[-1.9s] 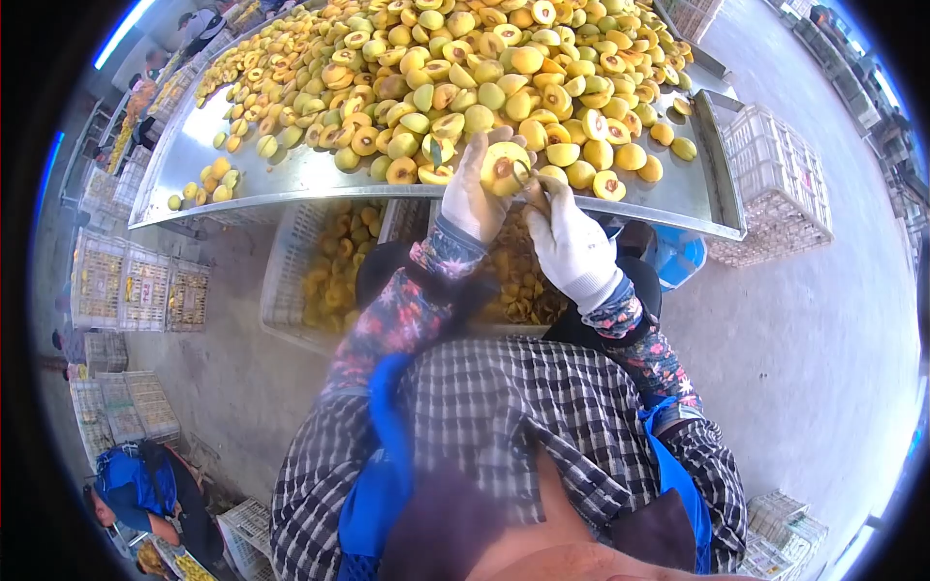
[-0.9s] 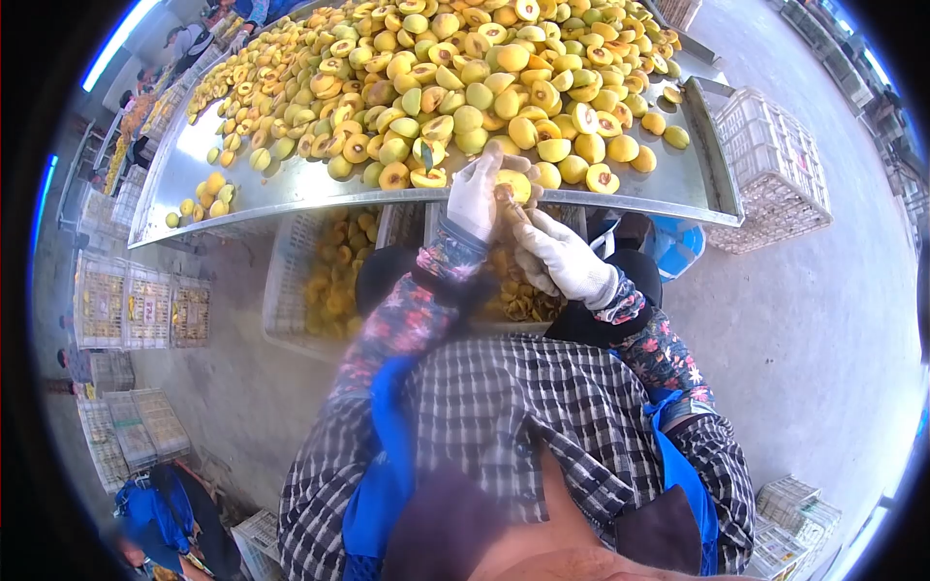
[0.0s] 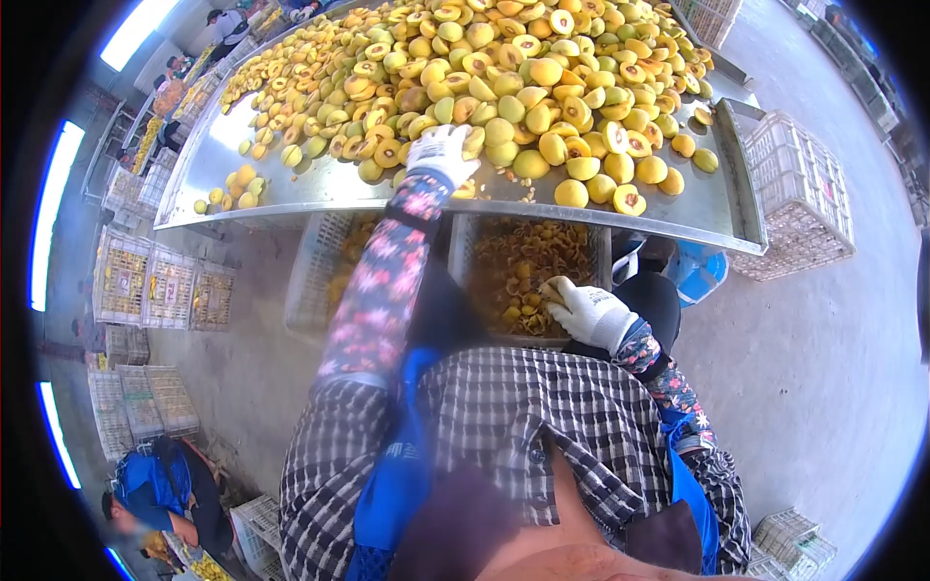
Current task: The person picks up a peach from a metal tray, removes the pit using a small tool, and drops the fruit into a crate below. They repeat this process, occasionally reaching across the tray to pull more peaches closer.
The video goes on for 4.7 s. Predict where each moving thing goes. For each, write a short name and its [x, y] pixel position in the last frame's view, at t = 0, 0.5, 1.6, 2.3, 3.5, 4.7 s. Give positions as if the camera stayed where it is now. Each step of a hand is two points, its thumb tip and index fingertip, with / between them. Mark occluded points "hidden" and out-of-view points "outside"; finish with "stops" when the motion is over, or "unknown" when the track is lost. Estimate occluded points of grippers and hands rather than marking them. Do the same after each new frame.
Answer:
small pitting tool with wooden handle: [549, 290] [592, 190] [545, 242] [537, 257] [556, 279] [543, 237]
yellow peach half: [453, 151] [568, 212] [536, 216] [536, 229] hidden hidden
yellow peach half: hidden hidden hidden hidden [462, 123] [527, 216]
left hand: [473, 160]/[460, 130] [546, 232]/[564, 203] [507, 187]/[539, 192] [512, 177]/[546, 208] [477, 142]/[463, 125] [512, 190]/[527, 177]
right hand: [554, 309]/[557, 292] [589, 210]/[572, 197] [548, 264]/[558, 248] [549, 263]/[530, 282] [558, 297]/[557, 276] [545, 261]/[555, 230]

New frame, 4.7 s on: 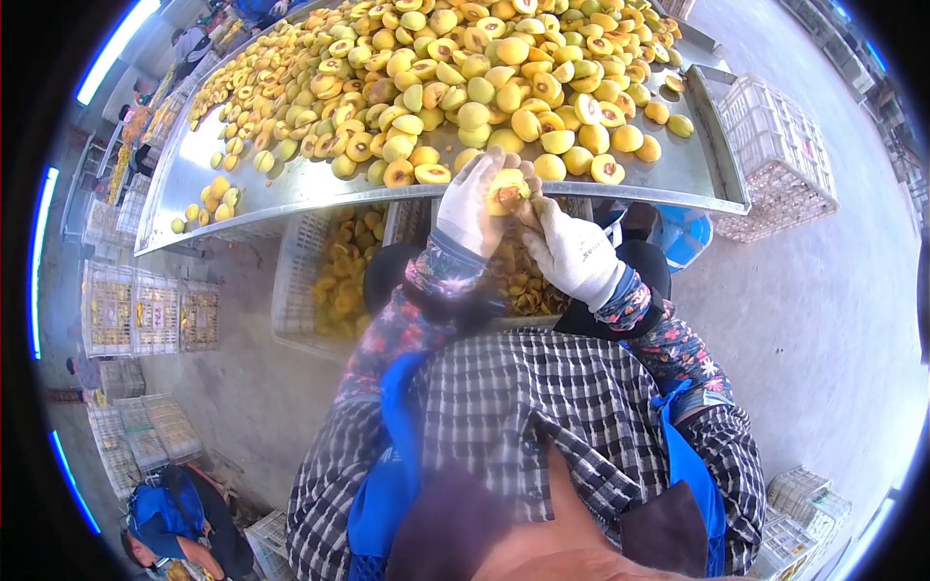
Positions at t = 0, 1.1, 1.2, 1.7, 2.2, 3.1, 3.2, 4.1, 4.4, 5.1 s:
small pitting tool with wooden handle: [523, 211] [550, 267] [546, 267] [553, 233] [531, 204] [526, 203] [534, 199] [529, 213] [526, 222] [548, 249]
yellow peach half: [506, 190] [397, 201] hidden hidden hidden hidden hidden hidden hidden hidden
yellow peach half: [432, 173] [432, 173] [432, 173] [447, 173] [501, 184] [511, 185] [518, 185] [516, 191] [519, 197] [522, 198]
left hand: [487, 165]/[501, 152] [418, 199]/[401, 187] [376, 195]/[351, 183] [460, 163]/[435, 149] [477, 158]/[509, 154] [477, 164]/[515, 159] [483, 155]/[523, 156] [493, 158]/[517, 164] [501, 162]/[520, 170] [509, 163]/[526, 173]
right hand: [528, 235]/[535, 202] [555, 282]/[551, 266] [551, 282]/[548, 266] [560, 253]/[563, 239] [535, 226]/[540, 205] [526, 229]/[537, 210] [533, 224]/[542, 205] [534, 235]/[545, 202] [530, 243]/[536, 217] [562, 248]/[545, 272]

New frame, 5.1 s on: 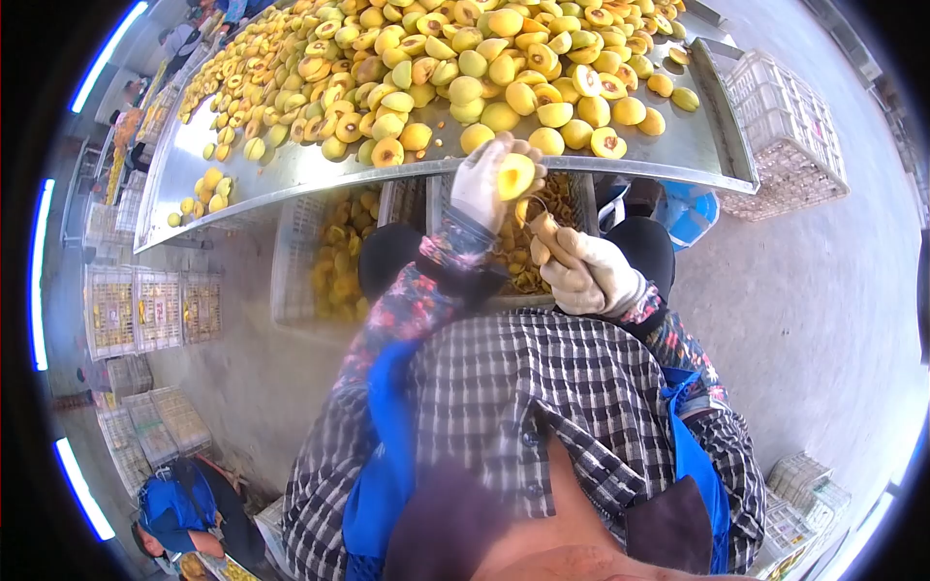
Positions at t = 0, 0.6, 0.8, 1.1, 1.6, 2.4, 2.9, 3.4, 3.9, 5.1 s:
small pitting tool with wooden handle: [543, 229] [528, 238] [535, 246] [526, 210] [492, 170] [495, 200] [486, 206] [509, 208] [550, 249] [512, 174]
yellow peach half: [416, 137] [417, 135] [421, 136] [418, 115] [472, 152] [476, 178] [481, 181] [488, 184] [350, 201] hidden
yellow peach half: [387, 153] [387, 153] [387, 153] [387, 153] [387, 153] [387, 153] [387, 153] [387, 153] [387, 153] [479, 158]
left hand: [500, 138]/[520, 148] [411, 141]/[408, 120] [422, 138]/[419, 123] [402, 130]/[426, 101] [436, 132]/[473, 113] [439, 132]/[477, 141] [435, 135]/[478, 151] [446, 144]/[482, 148] [340, 182]/[339, 181] [462, 126]/[491, 121]
right hand: [559, 229]/[541, 254] [538, 258]/[537, 244] [539, 262]/[542, 251] [536, 231]/[533, 221] [497, 195]/[506, 169] [503, 219]/[504, 209] [497, 230]/[484, 233] [510, 236]/[519, 215] [555, 262]/[563, 247] [517, 198]/[529, 168]

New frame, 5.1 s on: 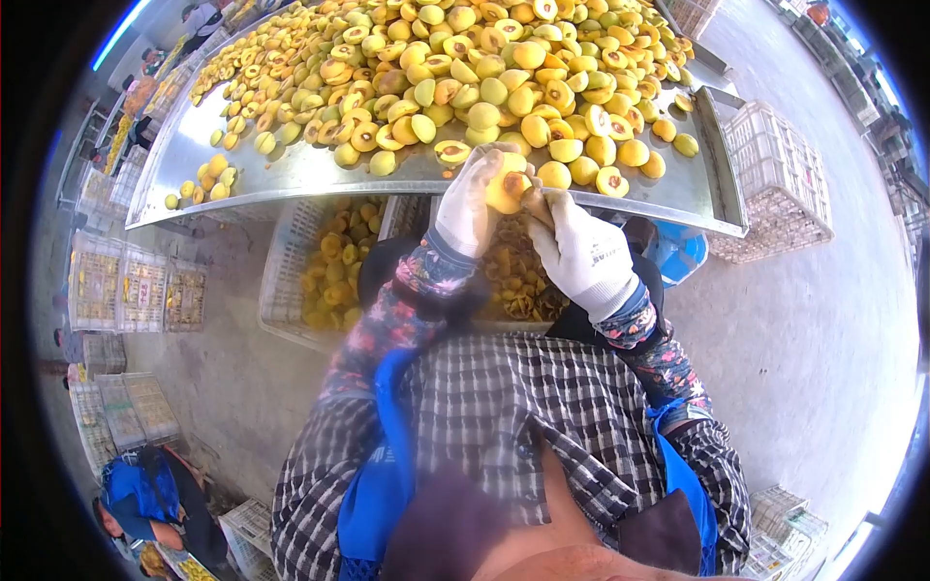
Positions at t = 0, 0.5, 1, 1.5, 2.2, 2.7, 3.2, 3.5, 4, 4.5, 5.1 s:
small pitting tool with wooden handle: [533, 203] [533, 217] [529, 226] [535, 223] [518, 241] [541, 269] [534, 268] [535, 223] [534, 196] [539, 214] [522, 236]
yellow peach half: [507, 184] [508, 201] [508, 206] [513, 201] [519, 219] hidden hidden hidden hidden hidden hidden
yellow peach half: [452, 151] [452, 151] [452, 151] [452, 151] [452, 151] [452, 151] [456, 153] [469, 146] [519, 173] [532, 187] [525, 215]
left hand: [493, 152]/[518, 151] [498, 171]/[514, 172] [506, 161]/[529, 180] [495, 172]/[513, 164] [500, 167]/[530, 197] [396, 193]/[388, 188] [463, 150]/[440, 145] [469, 141]/[471, 124] [480, 157]/[510, 148] [504, 162]/[529, 163] [486, 158]/[525, 193]
right hand: [535, 226]/[549, 200] [541, 238]/[550, 226] [536, 248]/[548, 235] [542, 227]/[534, 243] [536, 246]/[521, 275] [547, 284]/[554, 281] [542, 286]/[541, 271] [540, 250]/[539, 236] [531, 220]/[544, 195] [535, 238]/[547, 215] [531, 254]/[516, 251]

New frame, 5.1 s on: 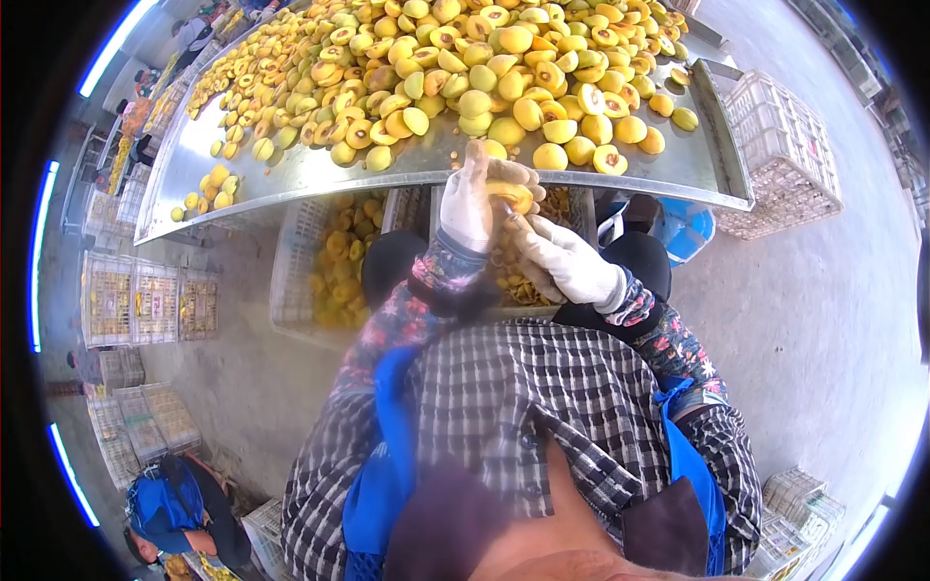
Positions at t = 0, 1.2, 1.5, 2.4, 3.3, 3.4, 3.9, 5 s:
small pitting tool with wooden handle: [513, 219] [552, 248] [541, 247] [512, 195] [519, 213] [524, 227] [534, 254] [519, 181]
yellow peach half: [493, 153] [493, 153] [489, 145] [446, 156] [498, 174] [496, 181] hidden hidden
left hand: [469, 143]/[513, 176] [411, 160]/[395, 148] [509, 153]/[481, 126] [459, 140]/[499, 147] [492, 142]/[521, 158] [498, 157]/[516, 168] [461, 125]/[437, 93] [467, 131]/[501, 128]
right hand: [522, 236]/[509, 235] [556, 269]/[555, 242] [544, 265]/[545, 238] [516, 217]/[526, 190] [539, 215]/[521, 243] [543, 233]/[529, 257] [542, 275]/[540, 246] [526, 207]/[534, 176]

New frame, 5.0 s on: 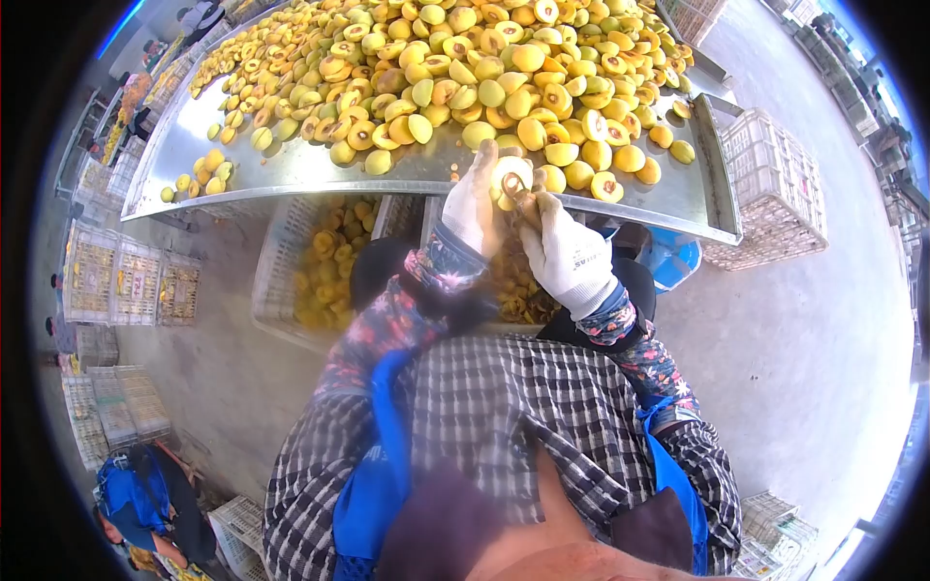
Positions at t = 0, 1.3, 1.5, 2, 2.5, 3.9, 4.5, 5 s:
small pitting tool with wooden handle: [525, 202] [516, 231] [520, 234] [514, 234] [533, 244] [535, 224] [510, 215] [512, 220]
yellow peach half: [510, 179] [503, 203] [506, 210] [510, 213] [482, 214] hidden hidden hidden
yellow peach half: [478, 135] [478, 135] [478, 135] [478, 135] [478, 135] [469, 160] [495, 188] [497, 190]
left hand: [482, 148]/[513, 148] [472, 180]/[508, 181] [479, 167]/[517, 192] [498, 166]/[513, 194] [467, 173]/[489, 186] [440, 143]/[473, 130] [467, 153]/[495, 159] [473, 157]/[496, 163]
right hand: [529, 228]/[540, 199] [517, 256]/[528, 235] [519, 256]/[526, 246] [520, 246]/[501, 246] [546, 252]/[530, 263] [538, 251]/[543, 232] [515, 240]/[526, 228] [510, 245]/[523, 226]

